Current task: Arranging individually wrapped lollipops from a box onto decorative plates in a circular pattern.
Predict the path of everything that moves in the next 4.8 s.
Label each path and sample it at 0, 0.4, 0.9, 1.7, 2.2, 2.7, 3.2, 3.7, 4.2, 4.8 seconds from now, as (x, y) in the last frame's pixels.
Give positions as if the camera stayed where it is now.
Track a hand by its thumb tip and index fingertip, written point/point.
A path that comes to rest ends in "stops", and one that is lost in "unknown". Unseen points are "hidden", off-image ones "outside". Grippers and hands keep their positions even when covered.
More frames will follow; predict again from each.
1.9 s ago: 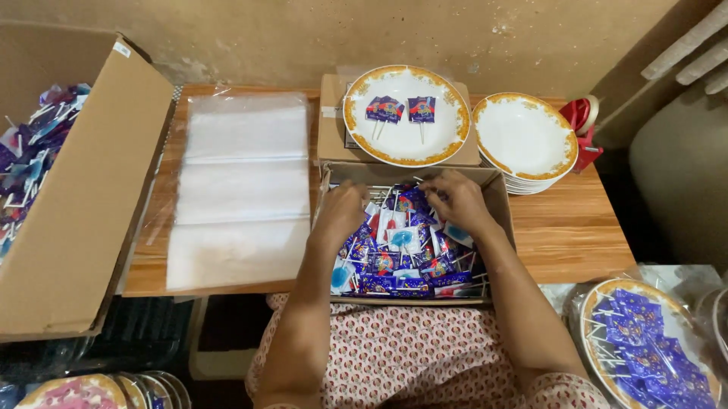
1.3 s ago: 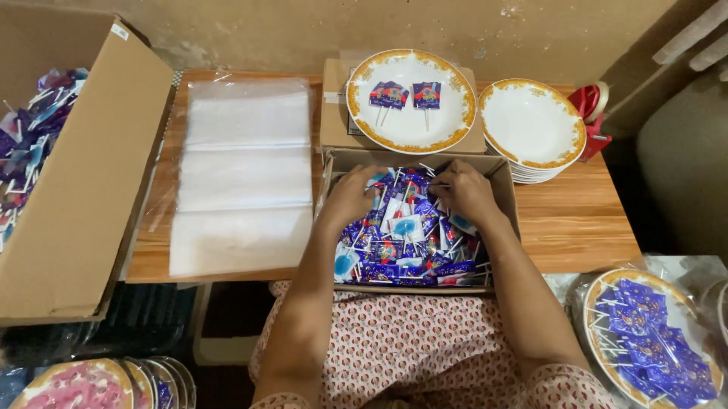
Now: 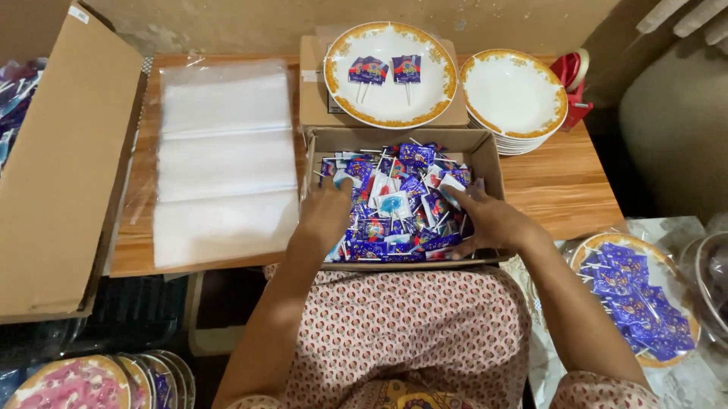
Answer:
purple wrapped lollipop: hidden hidden hidden hidden (365, 161) (368, 103) (367, 89) (369, 70) stops
purple wrapped lollipop: hidden hidden hidden hidden (433, 146) (417, 104) (400, 78) (408, 66) (404, 60) (404, 60)
bunch of wrapped lollipops: (395, 202) (399, 200) (392, 175) (403, 189) (403, 189) hidden hidden hidden hidden hidden
left hand: (345, 208)/(344, 190) (367, 258)/(368, 197) (368, 199)/(363, 162) (353, 180)/(355, 178) (351, 174)/(350, 173) (348, 125)/(347, 128) (348, 115)/(352, 110) (359, 100)/(361, 95) (353, 106)/(350, 103) (378, 193)/(354, 185)
right hand: (454, 262)/(443, 187) (430, 259)/(435, 175) (405, 206)/(407, 177) (441, 174)/(445, 164) (454, 158)/(457, 151) (429, 120)/(433, 117) (411, 91)/(412, 89) (418, 83)/(418, 85) (438, 95)/(438, 98) (416, 181)/(418, 172)

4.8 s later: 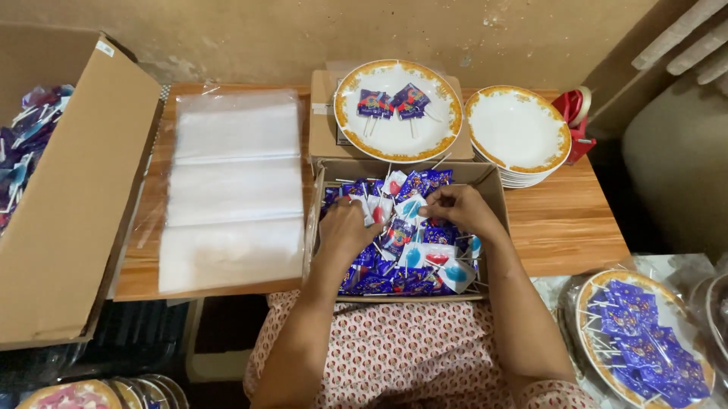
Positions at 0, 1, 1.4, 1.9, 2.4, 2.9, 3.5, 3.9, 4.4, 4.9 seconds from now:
purple wrapped lollipop: hidden (381, 207) (389, 207) (381, 190) (371, 136) (375, 136) (380, 110) stops
purple wrapped lollipop: hidden (414, 197) (420, 200) (425, 183) (410, 136) (408, 111) (411, 107) (405, 108) stops
left hand: (383, 226)/(360, 218) (379, 236)/(373, 229) (386, 235)/(380, 234) (382, 215)/(370, 217) (363, 167)/(365, 168) (364, 156)/(368, 156) (375, 133)/(376, 128) (379, 134)/(372, 127) (376, 133)/(376, 126) (361, 209)/(367, 201)
right hand: (422, 216)/(424, 207) (426, 194)/(426, 189) (444, 212)/(437, 201) (439, 192)/(440, 184) (426, 153)/(424, 149) (419, 126)/(418, 126) (421, 120)/(422, 121) (419, 126)/(430, 115) (428, 119)/(431, 116) (442, 181)/(445, 180)

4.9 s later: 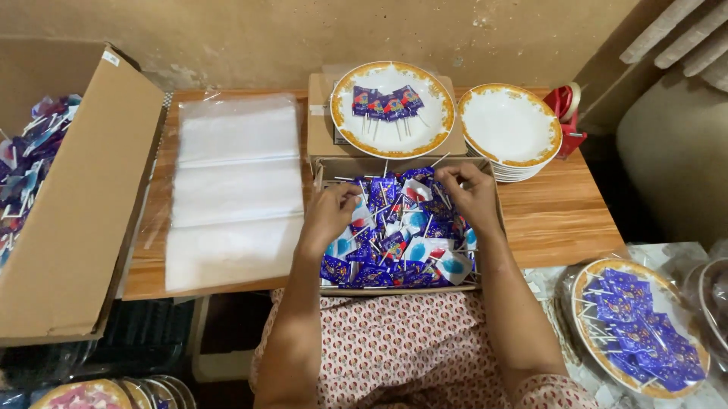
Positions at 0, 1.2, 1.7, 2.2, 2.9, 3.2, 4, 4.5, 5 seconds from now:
purple wrapped lollipop: hidden hidden (361, 178) (372, 184) (379, 186) (379, 169) (375, 121) (379, 111) (374, 105)
purple wrapped lollipop: hidden hidden hidden (417, 176) (411, 194) (421, 190) (407, 111) (410, 94) (403, 99)
left hand: (357, 201)/(364, 194) (351, 215)/(357, 193) (355, 176)/(364, 170) (369, 197)/(369, 195) (365, 207)/(368, 199) (363, 191)/(364, 191) (361, 145)/(360, 139) (365, 137)/(367, 133) (364, 125)/(362, 111)
right hand: (434, 173)/(436, 172) (401, 241)/(402, 225) (426, 187)/(426, 180) (432, 182)/(432, 174) (427, 220)/(432, 215) (432, 213)/(437, 205) (422, 129)/(427, 128) (427, 111)/(431, 114) (412, 121)/(414, 117)

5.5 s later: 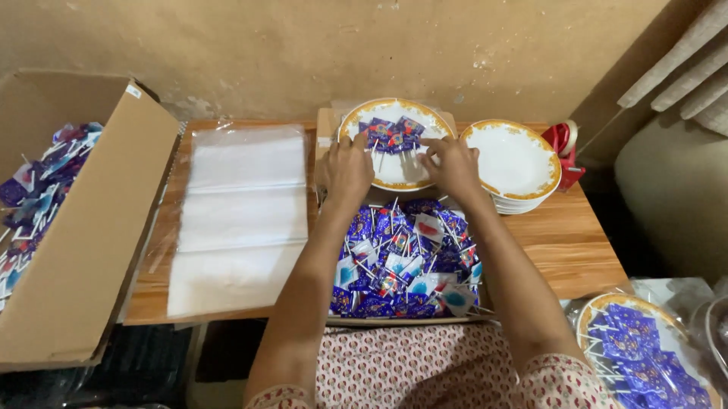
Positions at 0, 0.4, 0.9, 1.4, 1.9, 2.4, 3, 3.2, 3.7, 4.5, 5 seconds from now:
purple wrapped lollipop: hidden hidden hidden hidden (375, 216) (389, 217) (386, 216) (387, 218) (372, 179) (381, 150) (371, 137)
purple wrapped lollipop: hidden hidden hidden (422, 214) (421, 218) (424, 220) (424, 220) (424, 222) (432, 174) (414, 138) (403, 148)
left hand: (365, 156)/(363, 147) (358, 254)/(361, 232) (353, 284)/(362, 255) (379, 245)/(377, 223) (384, 225)/(374, 211) (369, 221)/(375, 212) (361, 246)/(364, 231) (360, 246)/(363, 237) (349, 215)/(356, 205) (367, 172)/(373, 165) (360, 161)/(365, 154)
right hand: (423, 158)/(421, 146) (444, 232)/(449, 223) (436, 299)/(428, 251) (440, 221)/(442, 209) (437, 236)/(438, 229) (441, 234)/(441, 228) (441, 238)/(442, 232) (441, 240)/(443, 233) (446, 200)/(449, 193) (430, 153)/(429, 152) (421, 164)/(420, 161)

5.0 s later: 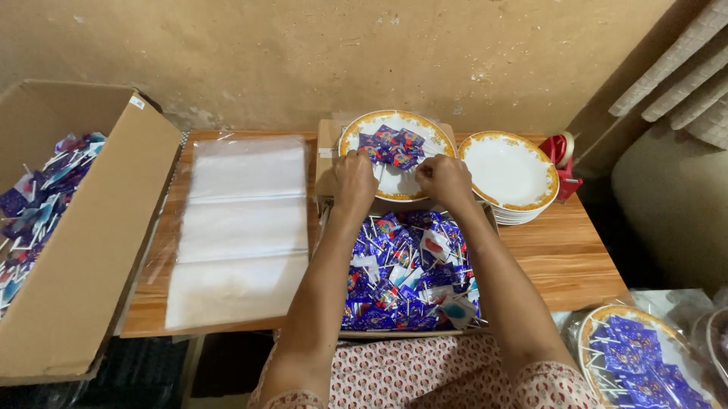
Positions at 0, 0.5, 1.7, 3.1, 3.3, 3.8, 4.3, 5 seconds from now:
purple wrapped lollipop: (403, 159) (415, 147) (417, 153) stops
purple wrapped lollipop: hidden hidden hidden (380, 204) (382, 204) (384, 210) (385, 213) (390, 219)
purple wrapped lollipop: hidden hidden hidden hidden hidden (430, 221) (443, 237) (439, 223)
left hand: (359, 172)/(364, 166) (369, 173)/(372, 166) (357, 243)/(364, 230) (373, 223)/(372, 213) (374, 224)/(371, 214) (374, 235)/(375, 224) (374, 237)/(375, 233) (374, 244)/(377, 237)
right hand: (421, 175)/(419, 172) (427, 161)/(428, 161) (424, 227)/(424, 222) (462, 220)/(456, 214) (451, 225)/(449, 219) (453, 228)/(454, 223) (465, 230)/(456, 231) (458, 221)/(459, 213)

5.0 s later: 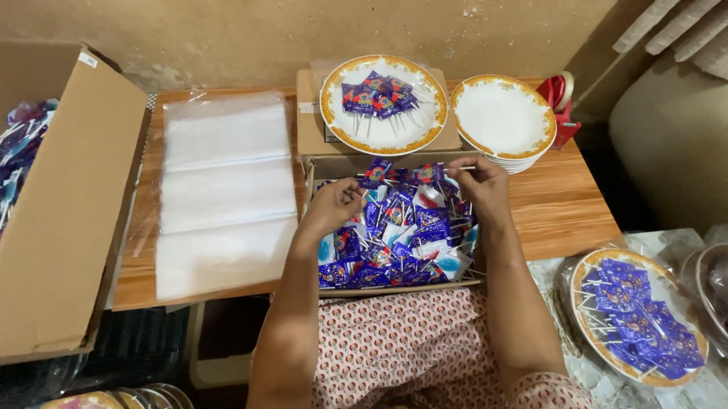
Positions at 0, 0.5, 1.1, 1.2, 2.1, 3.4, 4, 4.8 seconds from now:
purple wrapped lollipop: (377, 174) (385, 183) (363, 128) (363, 125) (356, 93) stops
purple wrapped lollipop: (428, 175) (423, 189) (398, 118) (393, 114) (385, 98) stops
purple wrapped lollipop: hidden hidden hidden hidden hidden hidden (369, 165) (378, 177)
left hand: (361, 201)/(364, 194) (365, 210)/(369, 205) (351, 159)/(358, 157) (355, 154)/(357, 153) (356, 115)/(355, 102) (346, 201)/(348, 186) (342, 175)/(350, 172) (352, 183)/(352, 184)
right hand: (448, 171)/(448, 163) (440, 199)/(438, 193) (415, 138)/(416, 132) (409, 126)/(408, 124) (396, 116)/(401, 113) (402, 178)/(405, 172) (439, 171)/(432, 164) (430, 217)/(439, 219)

